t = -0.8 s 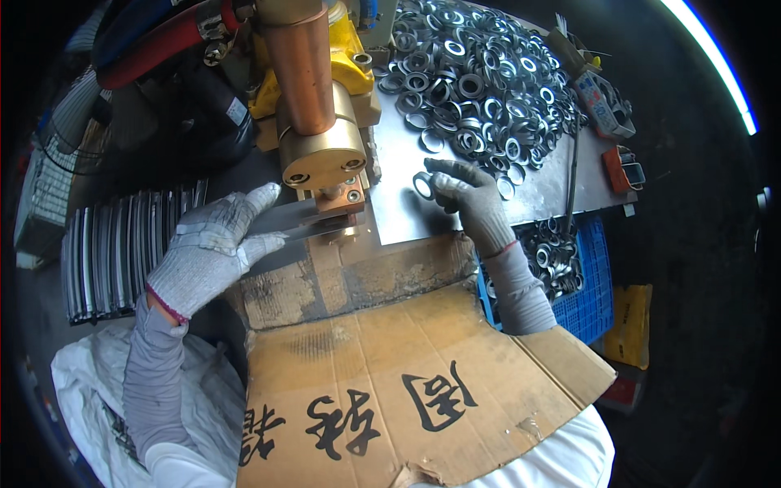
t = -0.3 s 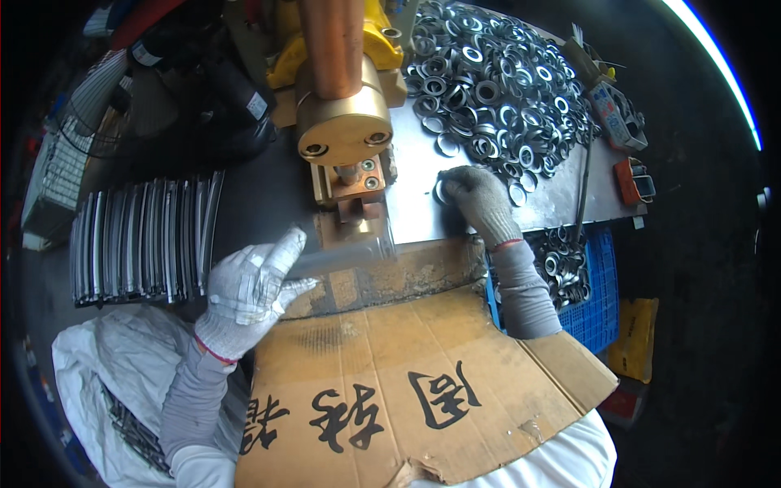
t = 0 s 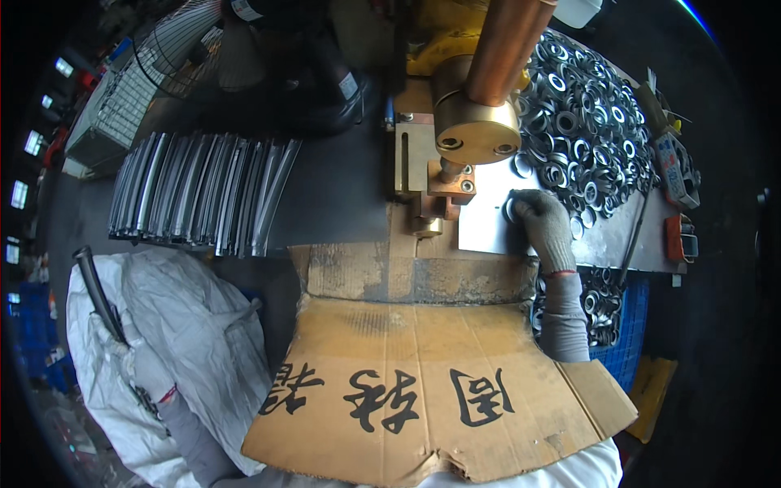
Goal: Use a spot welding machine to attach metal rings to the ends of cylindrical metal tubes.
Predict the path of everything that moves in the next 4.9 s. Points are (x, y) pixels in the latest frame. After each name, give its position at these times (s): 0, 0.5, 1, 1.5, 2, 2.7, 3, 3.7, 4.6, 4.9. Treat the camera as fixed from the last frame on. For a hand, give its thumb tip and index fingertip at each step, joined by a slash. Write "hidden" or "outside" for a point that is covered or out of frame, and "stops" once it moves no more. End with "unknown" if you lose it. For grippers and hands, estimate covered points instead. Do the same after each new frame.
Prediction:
curved metal strip: (278, 193) (303, 181) (342, 172) (387, 194) (394, 201) (393, 202) (393, 202) (389, 198) (362, 225) (359, 226)
metal ring: (511, 209) (510, 209) (509, 216) (497, 211) (449, 216) (434, 216) stops
left hand: (124, 319)/(102, 312) (308, 214)/(303, 197) (326, 191)/(333, 178) (402, 217)/(399, 173) (406, 219)/(393, 184) (406, 219)/(394, 180) (404, 222)/(396, 176) (403, 221)/(388, 178) (325, 215)/(325, 198) (300, 206)/(288, 182)
right hand: (522, 205)/(519, 196) (521, 207)/(517, 196) (519, 221)/(520, 197) (493, 226)/(497, 196) (451, 223)/(451, 177) (445, 233)/(450, 188) (449, 226)/(451, 180) (443, 228)/(452, 178) (449, 226)/(449, 191) (449, 225)/(449, 190)

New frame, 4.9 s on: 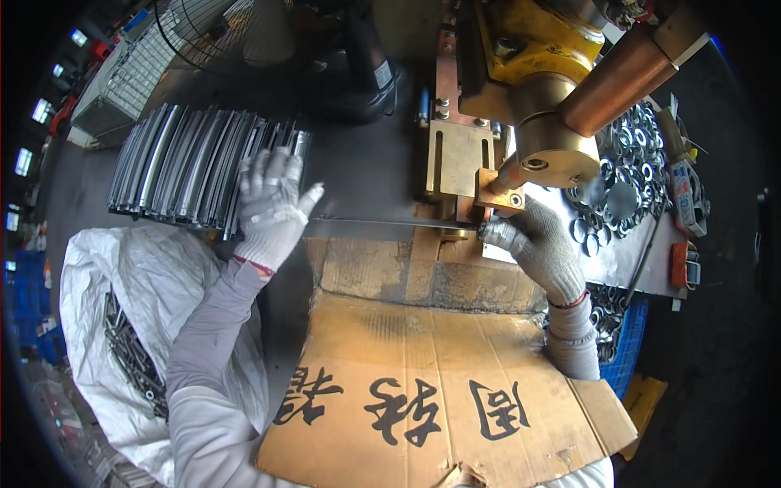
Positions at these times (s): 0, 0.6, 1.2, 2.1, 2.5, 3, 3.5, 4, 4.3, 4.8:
curved metal strip: (388, 223) (392, 220) (454, 226) (434, 222) (436, 220) (408, 215) (374, 226) hidden hidden hidden
curved metal strip: (298, 151) (335, 153) (434, 198) (430, 191) (431, 191) (436, 206) (414, 223) (417, 181) (432, 182) (446, 202)
metal ring: (470, 220) (469, 220) (474, 221) (473, 217) (477, 218) (454, 290) (358, 306) hidden hidden hidden
metal ring: hidden hidden hidden hidden hidden (563, 177) (558, 165) (539, 184) (545, 213) (532, 226)
left hand: (320, 194)/(311, 168) (323, 175)/(326, 164) (439, 222)/(437, 177) (415, 218)/(413, 166) (416, 223)/(425, 174) (397, 191)/(399, 163) (414, 220)/(413, 202) (395, 192)/(418, 155) (414, 197)/(430, 157) (412, 209)/(412, 182)
right hand: (485, 234)/(486, 196) (482, 233)/(485, 191) (484, 237)/(489, 192) (482, 251)/(491, 203) (510, 235)/(502, 212) (445, 266)/(444, 259) (561, 170)/(563, 151) (537, 183)/(551, 160) (565, 206)/(560, 193) (544, 226)/(548, 210)

